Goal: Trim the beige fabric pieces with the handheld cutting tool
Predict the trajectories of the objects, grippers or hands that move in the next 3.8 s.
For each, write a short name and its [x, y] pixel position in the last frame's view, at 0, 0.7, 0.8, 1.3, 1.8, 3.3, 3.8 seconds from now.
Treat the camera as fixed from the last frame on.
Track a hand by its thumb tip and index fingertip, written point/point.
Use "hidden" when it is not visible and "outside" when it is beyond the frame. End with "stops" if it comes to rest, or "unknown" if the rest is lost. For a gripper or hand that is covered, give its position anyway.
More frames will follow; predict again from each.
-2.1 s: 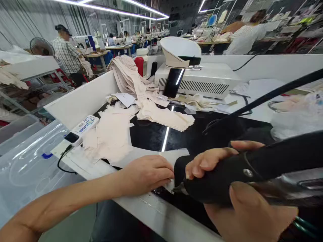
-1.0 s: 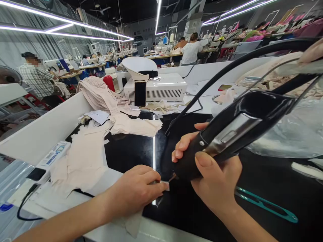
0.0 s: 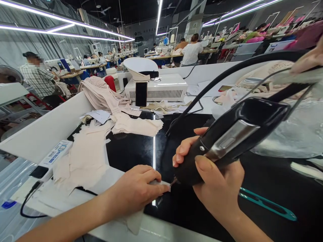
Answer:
black handheld cutting tool: [231, 140] [238, 149] [240, 151] [235, 147] [233, 149] [203, 152] [207, 156]
left hand: [163, 189]/[169, 189] [162, 191]/[164, 183] [160, 192]/[160, 186] [159, 192]/[158, 193] [159, 191]/[153, 197] [154, 196]/[160, 198] [151, 196]/[157, 198]
right hand: [190, 146]/[195, 134] [190, 159]/[196, 142] [190, 162]/[196, 142] [191, 159]/[197, 140] [191, 160]/[197, 140] [173, 157]/[180, 140] [184, 162]/[190, 142]

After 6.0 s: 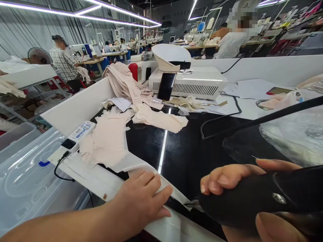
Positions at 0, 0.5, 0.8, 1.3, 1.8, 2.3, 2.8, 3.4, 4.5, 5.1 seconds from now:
black handheld cutting tool: [275, 198] [253, 167] [237, 160] [236, 142] [234, 134] [228, 130] [275, 166] [283, 173] [280, 176] [252, 159]
left hand: [174, 214]/[168, 187] [179, 232]/[172, 187] [180, 231]/[172, 188] [174, 228]/[170, 189] [177, 230]/[171, 190] [174, 227]/[172, 188] [140, 172]/[155, 169] [152, 178]/[157, 168] [173, 190]/[177, 191] [170, 191]/[175, 190]
right hand: [250, 194]/[252, 161] [234, 160]/[239, 140] [206, 154]/[220, 138] [197, 145]/[207, 132] [190, 139]/[200, 128] [180, 136]/[193, 126] [239, 155]/[250, 139] [238, 168]/[243, 146] [235, 170]/[242, 149] [236, 150]/[239, 134]

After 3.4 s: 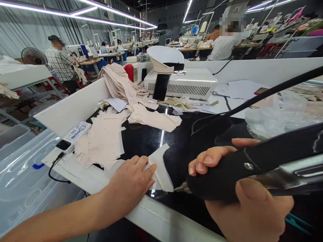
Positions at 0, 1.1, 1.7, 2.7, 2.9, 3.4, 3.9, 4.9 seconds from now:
black handheld cutting tool: [265, 167] [264, 171] [252, 159] [239, 156] [245, 170] [246, 170] [237, 156] [234, 148]
beige fabric piece: [144, 171] [144, 171] [144, 172] [146, 180] [146, 186] [149, 188] [151, 191] [150, 197]
left hand: [149, 177]/[153, 168] [168, 189]/[172, 189] [166, 189]/[171, 188] [168, 202]/[172, 191] [171, 210]/[172, 194] [166, 192]/[168, 188] [164, 196]/[168, 188] [157, 169]/[163, 174]
right hand: [226, 164]/[231, 143] [223, 165]/[230, 146] [224, 146]/[227, 132] [196, 142]/[208, 131] [206, 155]/[214, 138] [210, 161]/[218, 140] [194, 144]/[208, 130] [190, 141]/[201, 128]

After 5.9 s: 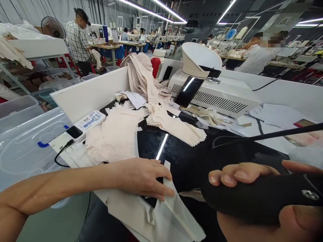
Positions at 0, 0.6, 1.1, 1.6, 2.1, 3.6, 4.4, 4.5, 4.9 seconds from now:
black handheld cutting tool: [283, 198] [271, 180] [267, 168] [287, 161] [308, 153] stops
beige fabric piece: [156, 214] [156, 213] [157, 212] [153, 196] [161, 181] [173, 140] [170, 123] stops
left hand: [166, 200]/[170, 194] [167, 200]/[170, 195] [167, 198]/[172, 194] [166, 178]/[171, 174] [170, 171]/[171, 171] [172, 120]/[163, 114] [171, 103]/[166, 101] [170, 106]/[165, 104] [168, 107]/[163, 105]
right hand: [278, 189]/[271, 161] [236, 160]/[254, 151] [226, 152]/[244, 144] unknown

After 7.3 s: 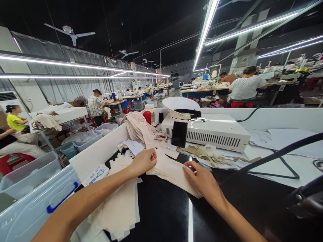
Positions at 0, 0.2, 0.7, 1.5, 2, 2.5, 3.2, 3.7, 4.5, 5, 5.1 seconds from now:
beige fabric piece: [120, 200] [120, 200] [120, 200] [120, 200] [120, 200] [118, 190] [126, 183] [143, 219] outside outside [164, 241]
left hand: [160, 162]/[156, 158] [158, 167]/[154, 164] [160, 169]/[157, 163] [164, 163]/[169, 162] [152, 154]/[157, 152] [128, 164]/[125, 159] [138, 161]/[136, 164] [161, 188]/[151, 194] [175, 219]/[161, 221] outside outside
right hand: [179, 167]/[183, 167] [179, 167]/[182, 165] [182, 170]/[174, 168] [180, 176]/[170, 172] [181, 176]/[172, 167] [167, 193]/[159, 182] [160, 197]/[156, 188] [166, 205]/[158, 195] outside unknown

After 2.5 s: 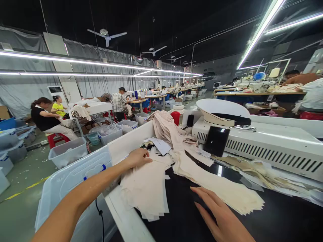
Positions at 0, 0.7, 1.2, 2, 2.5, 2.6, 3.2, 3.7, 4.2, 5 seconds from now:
beige fabric piece: [146, 182] [164, 175] [186, 211] [186, 239] outside outside outside outside stops
left hand: [152, 161]/[149, 156] [168, 159]/[166, 162] [199, 190]/[184, 194] [216, 226]/[194, 224] outside outside outside outside outside outside
right hand: [197, 201]/[187, 187] [193, 201]/[184, 192] [209, 208]/[192, 198] outside unknown

